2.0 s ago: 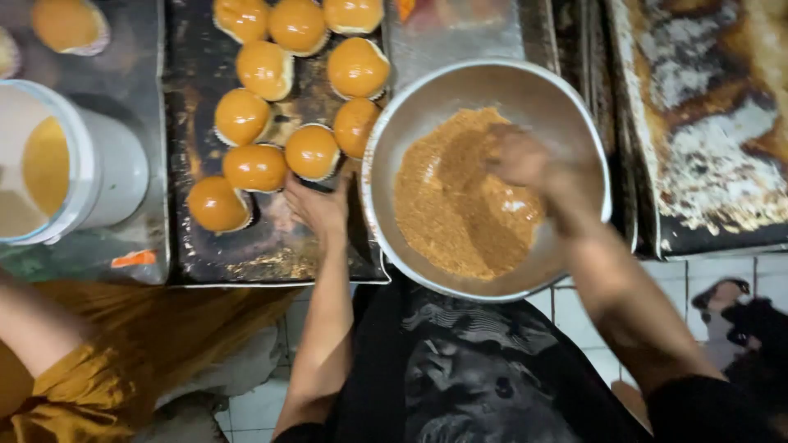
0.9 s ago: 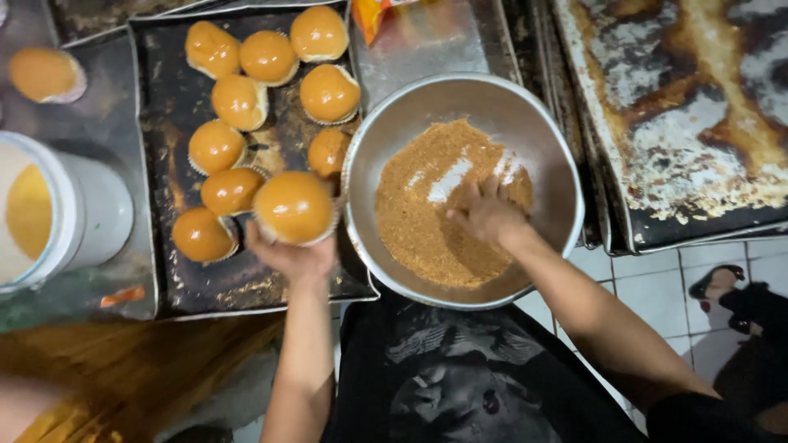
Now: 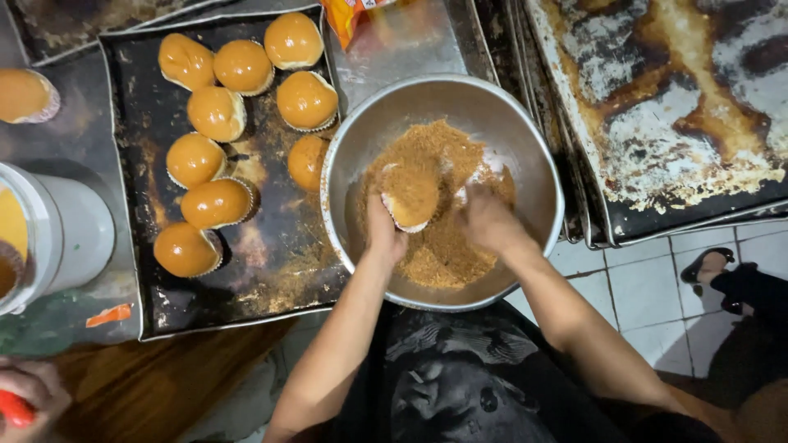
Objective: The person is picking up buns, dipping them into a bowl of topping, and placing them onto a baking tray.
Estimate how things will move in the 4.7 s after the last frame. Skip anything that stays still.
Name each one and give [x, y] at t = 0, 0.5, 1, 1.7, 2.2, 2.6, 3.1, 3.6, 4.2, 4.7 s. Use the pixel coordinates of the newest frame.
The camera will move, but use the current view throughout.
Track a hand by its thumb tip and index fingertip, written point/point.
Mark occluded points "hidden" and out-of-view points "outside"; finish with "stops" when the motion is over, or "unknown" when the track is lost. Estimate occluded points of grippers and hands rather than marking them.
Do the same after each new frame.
glazed bun in paper cup: [410, 194] [417, 197] [404, 194] [418, 193] [449, 169] outside outside hidden hidden hidden
glazed bun in paper cup: [187, 249] [187, 249] [187, 249] [187, 249] [187, 249] [187, 249] [187, 249] [187, 249] [184, 264] [348, 213]
left hand: [378, 176]/[400, 172] [390, 176]/[414, 177] [371, 172]/[402, 173] [431, 207]/[415, 168] [419, 144]/[437, 150] [428, 214]/[420, 180] [266, 268]/[256, 253] [243, 254]/[168, 287] [181, 289]/[168, 278] [291, 201]/[326, 186]
right hand: [454, 220]/[465, 197] [433, 218]/[424, 208] [453, 272]/[447, 253] [487, 216]/[479, 186] [439, 210]/[482, 121] outside outside [554, 109]/[534, 70] [365, 244]/[368, 205] [375, 272]/[381, 252]

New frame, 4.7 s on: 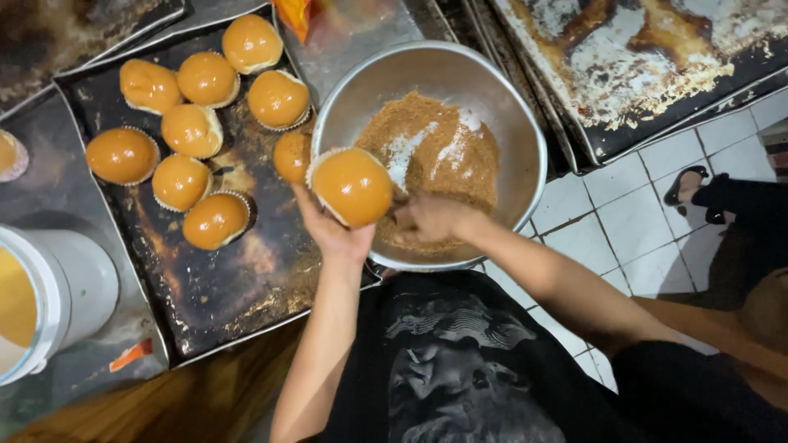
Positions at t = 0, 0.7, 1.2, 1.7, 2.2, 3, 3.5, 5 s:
glazed bun in paper cup: [351, 187] [400, 160] [413, 171] [390, 172] [406, 168] [519, 55] outside hidden
glazed bun in paper cup: hidden hidden hidden hidden hidden [210, 266] [210, 266] [225, 273]
left hand: [296, 184]/[324, 165] [361, 143]/[390, 140] [387, 138]/[415, 141] [361, 156]/[390, 157] [388, 149]/[378, 156] [461, 67]/[454, 64] [395, 171]/[375, 154] [230, 296]/[196, 277]
right hand: [389, 240]/[389, 222] [449, 182]/[454, 149] [453, 174]/[446, 161] [454, 244]/[461, 233] [489, 150]/[483, 124] [526, 98]/[556, 6] outside [408, 221]/[402, 212]

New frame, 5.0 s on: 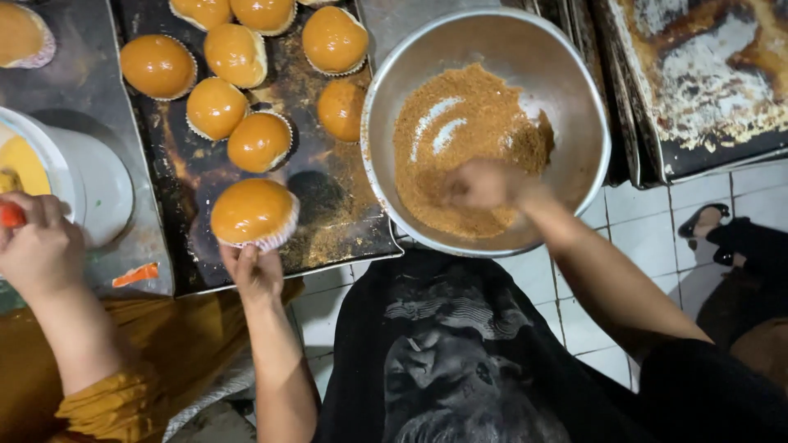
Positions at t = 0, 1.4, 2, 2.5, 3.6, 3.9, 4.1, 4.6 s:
glazed bun in paper cup: [254, 214] [447, 133] [446, 138] [458, 142] [614, 44] outside outside outside
left hand: [251, 238]/[219, 212] [402, 112]/[426, 114] [408, 113]/[435, 115] [434, 111]/[454, 117] [501, 78]/[484, 83] [491, 141]/[480, 111] [366, 157]/[352, 146] [348, 155]/[301, 137]
right hand: [444, 199]/[438, 188] [507, 209]/[497, 192] [463, 221]/[477, 210] [504, 134]/[497, 112] [556, 111]/[614, 21] outside outside [508, 73]/[499, 30]

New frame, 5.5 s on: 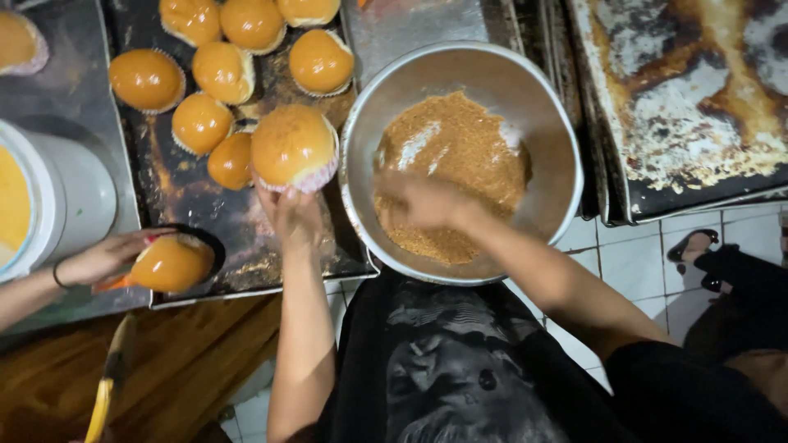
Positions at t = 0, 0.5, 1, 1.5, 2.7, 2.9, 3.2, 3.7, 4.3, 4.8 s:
glazed bun in paper cup: [293, 148] [372, 169] [407, 158] [410, 160] [417, 170] [413, 168] [422, 173] [438, 153] [587, 102] outside
left hand: [300, 186]/[249, 158] [320, 167]/[346, 143] [379, 136]/[388, 133] [380, 140]/[405, 139] [401, 145]/[424, 149] [394, 147]/[417, 148] [397, 141]/[424, 147] [469, 170]/[446, 122] [512, 84]/[511, 96] [374, 188]/[366, 173]
right hand: [388, 222]/[373, 184] [452, 182]/[468, 144] [456, 199]/[448, 175] [458, 245]/[461, 233] [495, 159]/[488, 140] [458, 234]/[457, 207] [481, 237]/[473, 217] [537, 166]/[535, 145] [587, 138]/[636, 37] outside

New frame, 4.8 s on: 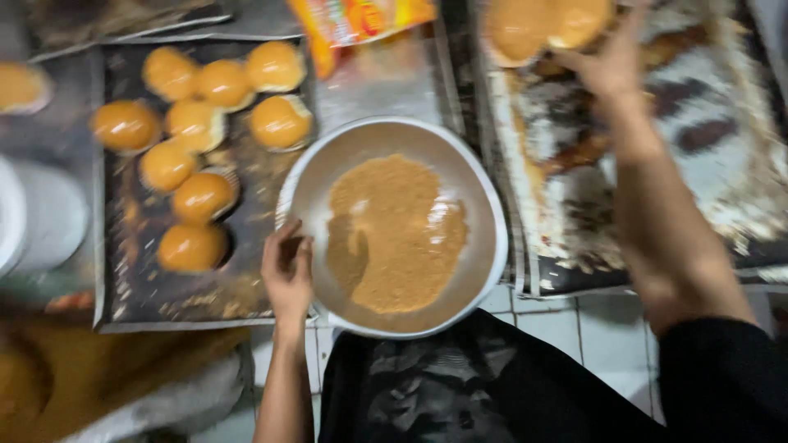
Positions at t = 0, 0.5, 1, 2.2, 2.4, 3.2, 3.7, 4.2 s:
glazed bun in paper cup: [192, 246] [192, 246] [190, 240] [370, 223] [373, 222] [376, 227] [365, 216] [361, 210]
left hand: [302, 242]/[297, 228] [215, 249]/[135, 260] [214, 255]/[135, 248] [344, 195]/[346, 192] [351, 195]/[358, 192] [342, 202]/[367, 205] [335, 198]/[363, 201] [323, 191]/[352, 192]
right hand: [544, 58]/outside [493, 199]/[483, 163] [382, 211]/[399, 169] [388, 227]/[386, 206] [408, 232]/[411, 221] [415, 267]/[413, 247] [374, 254]/[369, 237] [354, 312]/[361, 293]

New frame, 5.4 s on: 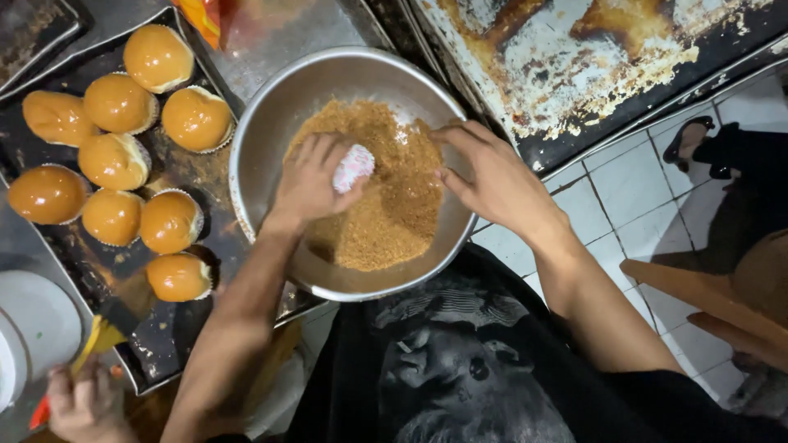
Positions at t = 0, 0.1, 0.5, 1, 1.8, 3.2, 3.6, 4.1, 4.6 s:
glazed bun in paper cup: [348, 169] [329, 149] [389, 136] outside hidden hidden hidden hidden hidden
glazed bun in paper cup: [179, 277] [179, 277] [179, 277] [179, 277] [179, 277] [231, 231] [297, 191] [328, 180] [322, 190]
left hand: [362, 180]/[352, 144] [324, 149]/[321, 125] [335, 123]/[357, 115] [341, 180]/[322, 165] [211, 291]/[141, 315] [187, 230]/[217, 206] [244, 187]/[273, 164] [281, 176]/[313, 161] [290, 168]/[318, 160]
right hand: [443, 177]/[429, 144] [452, 175]/[439, 142] [416, 179]/[416, 73] outside [431, 167]/[414, 153] [371, 250]/[379, 216] [371, 218]/[366, 198] [406, 241]/[407, 225] [368, 176]/[346, 154]

